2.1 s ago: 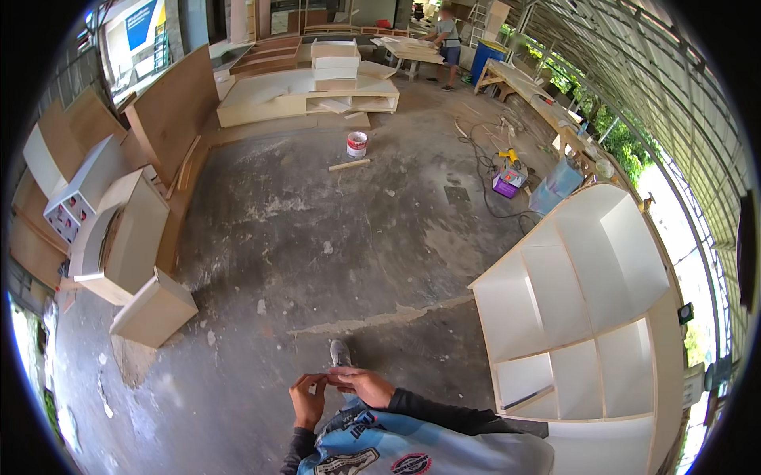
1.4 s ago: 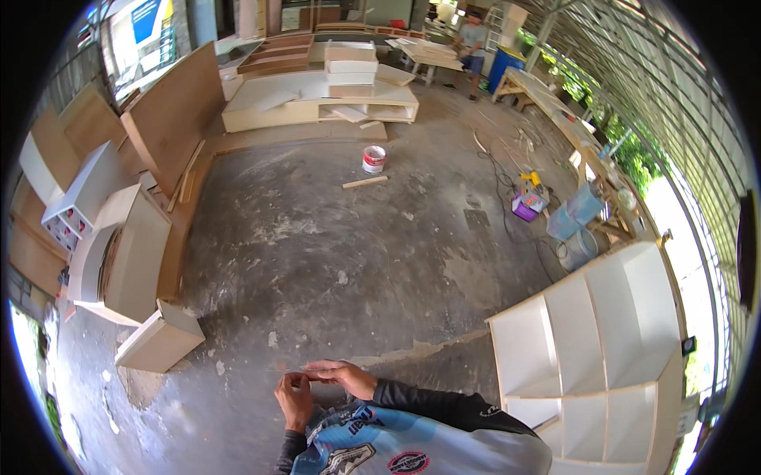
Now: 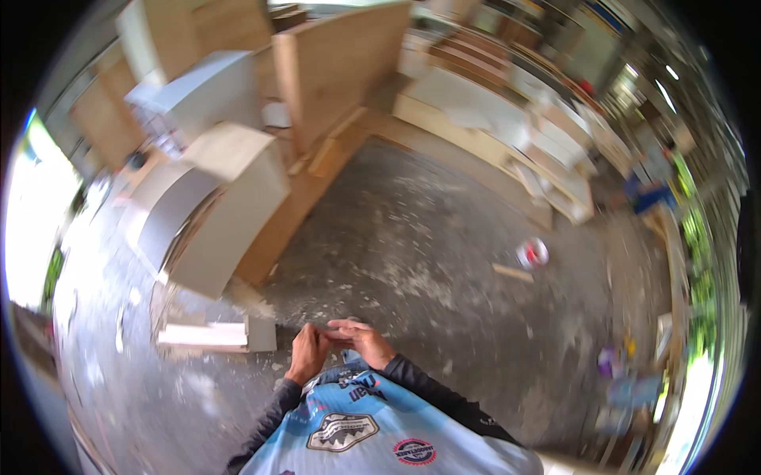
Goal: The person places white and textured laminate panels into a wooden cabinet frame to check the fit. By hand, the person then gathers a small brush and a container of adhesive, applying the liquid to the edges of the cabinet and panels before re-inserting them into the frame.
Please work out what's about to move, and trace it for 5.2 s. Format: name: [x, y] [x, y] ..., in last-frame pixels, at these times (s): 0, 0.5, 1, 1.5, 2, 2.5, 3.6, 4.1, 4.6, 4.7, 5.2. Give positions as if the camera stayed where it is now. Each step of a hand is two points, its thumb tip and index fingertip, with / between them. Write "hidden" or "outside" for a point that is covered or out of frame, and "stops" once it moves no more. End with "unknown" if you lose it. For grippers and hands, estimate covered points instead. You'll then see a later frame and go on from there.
dark grey textured laminate panel: [167, 214] [167, 214] [167, 214] [182, 214] [171, 202] [176, 209] [173, 189] [196, 176] [242, 151] [253, 149] [356, 194]
pair of narrow white laminate panels: hidden [152, 188] [152, 188] [152, 188] [152, 188] [154, 190] [153, 181] [166, 178] [196, 145] [203, 138] [307, 116]
large white laminate panel: hidden hidden hidden hidden hidden [133, 226] [138, 216] [152, 216] [178, 196] [180, 193] [274, 187]
left hand: [327, 336]/[320, 336] [268, 281]/[273, 282] [183, 253]/[196, 262] [194, 249]/[198, 253] [178, 233]/[181, 234] [186, 247]/[194, 253] [182, 232]/[194, 234] [166, 271]/[185, 275] [181, 223]/[191, 224] [186, 214]/[194, 216] [262, 195]/[277, 196]
right hand: [346, 328]/[332, 324] [349, 254]/[337, 260] [310, 225]/[303, 233] [251, 216]/[250, 222] [228, 218]/[229, 225] [219, 213]/[228, 219] [192, 215]/[211, 217] [222, 185]/[231, 182] [270, 171]/[283, 171] [289, 177]/[298, 177] [443, 257]/[451, 252]

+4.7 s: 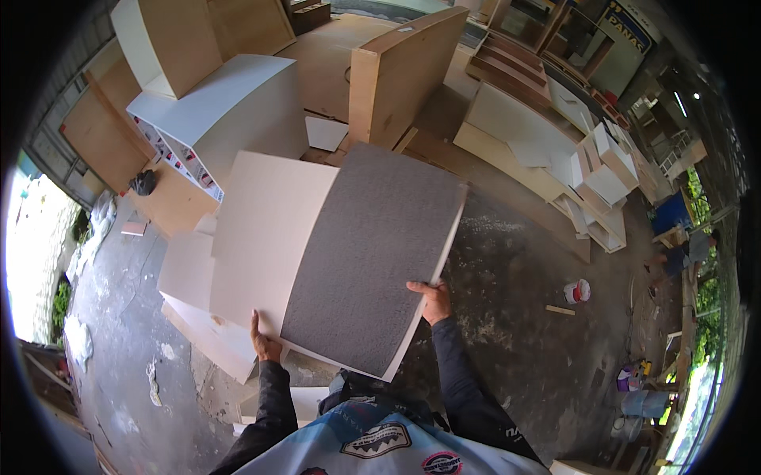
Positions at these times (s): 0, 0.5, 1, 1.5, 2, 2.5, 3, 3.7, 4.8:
dark grey textured laminate panel: [375, 259] [531, 339] [581, 434] outside outside outside hidden outside outside
pair of narrow white laminate panels: [274, 220] [487, 256] [632, 369] [632, 457] outside hidden hidden hidden outside
large white laminate panel: [247, 294] [404, 311] [561, 358] [599, 420] [594, 471] outside outside outside outside
left hand: [254, 313]/[262, 309] [403, 329]/[412, 321] [539, 373]/[539, 365] [586, 426]/[586, 424] [593, 473]/[590, 474] outside outside outside outside
right hand: [412, 285]/[421, 282] [556, 363]/[558, 353] [570, 462]/[576, 459] outside outside unknown

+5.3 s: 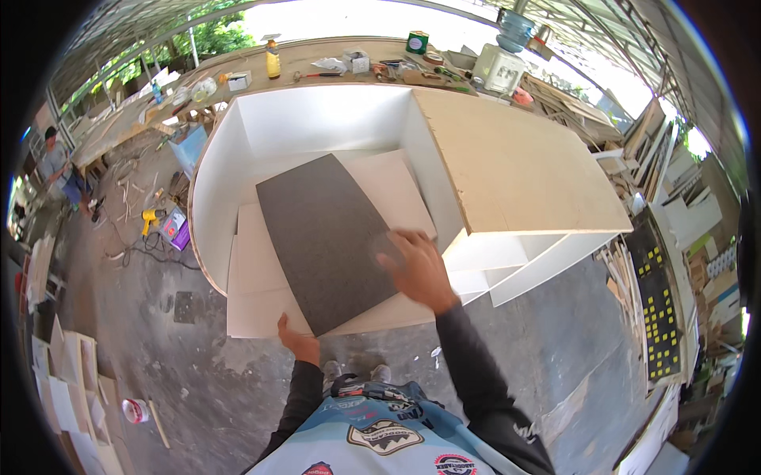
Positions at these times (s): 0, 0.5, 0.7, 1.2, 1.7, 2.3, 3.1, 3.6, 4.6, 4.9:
dark grey textured laminate panel: [327, 243] [318, 250] [321, 249] [320, 248] [311, 244] [356, 214] [510, 178] stops
pair of narrow white laminate panels: [256, 255] [388, 228] [391, 227] [393, 225] [392, 226] [365, 232] [333, 238] [326, 234] [315, 226] [315, 266]
large white laminate panel: [262, 311] [406, 296] [414, 294] [416, 290] [333, 297] stops
left hand: [281, 314]/[288, 305] [250, 318]/[255, 308] [253, 320]/[258, 311] [274, 318]/[284, 325] [277, 315]/[268, 313] [291, 304]/[296, 292] [233, 293]/[225, 300] [232, 285]/[230, 299] [212, 304]/[207, 296] [219, 314]/[207, 304]
right hand: [392, 255]/[401, 237] [434, 304]/[430, 298] [434, 307]/[431, 301] [423, 308]/[420, 316] [408, 284]/[422, 265] [424, 264]/[428, 245] [583, 279]/[583, 278] [428, 296]/[442, 283] [423, 273]/[435, 275] [420, 282]/[435, 276]

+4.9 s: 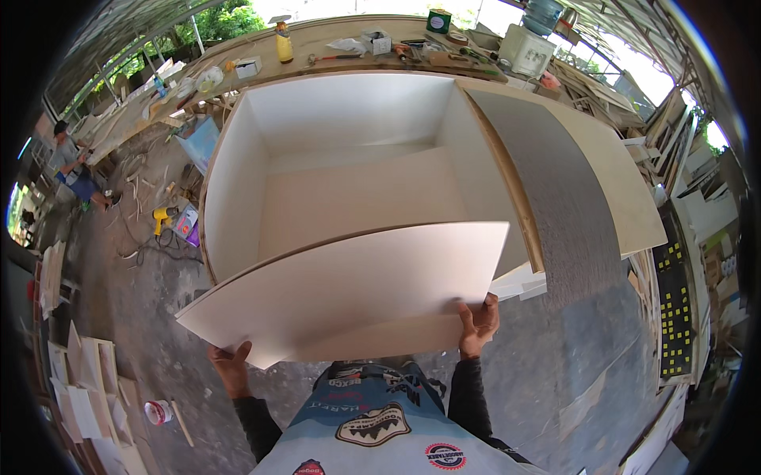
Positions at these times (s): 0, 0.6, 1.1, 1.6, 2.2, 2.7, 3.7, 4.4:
dark grey textured laminate panel: [559, 190] [559, 190] [559, 190] [566, 192] [574, 181] [614, 166] hidden [583, 145]
pair of narrow white laminate panels: [351, 289] [348, 238] [310, 200] [265, 164] [238, 173] [223, 172] [600, 181] [605, 221]
large white laminate panel: [357, 202] [357, 202] [357, 202] [357, 202] [357, 202] [357, 202] [357, 202] [368, 272]
left hand: [246, 341]/[231, 330] [235, 302]/[232, 295] [190, 268]/[192, 259] [181, 244]/[182, 238] [191, 245]/[192, 239] [187, 266]/[187, 260] [560, 186]/[554, 179] [288, 347]/[283, 350]
right hand: [464, 302]/[480, 296] [461, 259]/[478, 250] [441, 239]/[461, 223] [536, 231]/[565, 213] [579, 260]/[588, 242] [616, 206]/[616, 193] [619, 251]/[614, 246] [488, 304]/[477, 300]

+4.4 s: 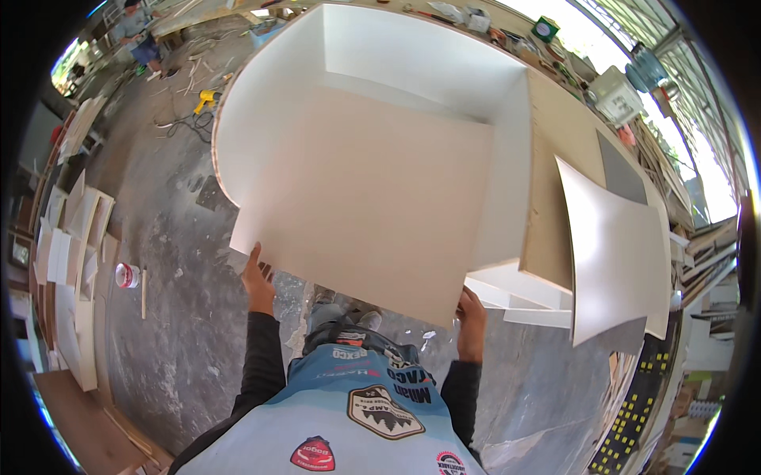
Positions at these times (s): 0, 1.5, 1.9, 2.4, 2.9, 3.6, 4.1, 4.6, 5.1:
large white laminate panel: [369, 208] [507, 105] [474, 53] [320, 133] [345, 173] [359, 191] [382, 173] [385, 166] [377, 167]
left hand: [263, 247]/[258, 249] [272, 161]/[284, 131] [267, 212]/[281, 180] [151, 253]/[169, 221] [257, 293]/[272, 275] [290, 258]/[299, 246] [298, 222]/[300, 224] [313, 179]/[306, 171] unknown
right hand: [467, 294]/[459, 286] [592, 370]/[620, 360] [643, 382]/[668, 375] [645, 147]/[656, 77] [454, 29]/[444, 17] [390, 187]/[394, 162] [398, 281]/[410, 245] [378, 203]/[396, 176] [389, 150]/[412, 134]

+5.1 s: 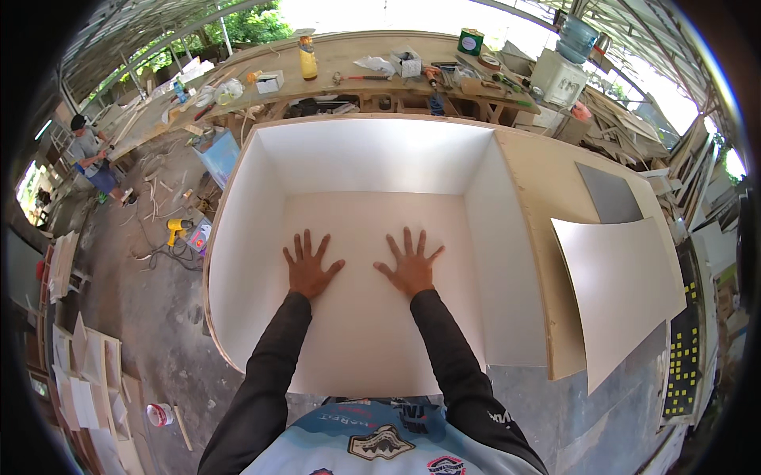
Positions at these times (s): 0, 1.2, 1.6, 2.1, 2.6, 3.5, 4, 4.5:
large white laminate panel: [375, 285] [378, 293] [394, 302] [378, 287] [390, 305] [407, 289] [390, 262] [377, 244]
right hand: [379, 263]/[394, 235] [436, 257]/[465, 239] [440, 355]/[473, 338] [456, 427]/[461, 426] [456, 399]/[455, 386] [427, 312]/[450, 295] [436, 313]/[459, 293] [289, 303]/[293, 266]

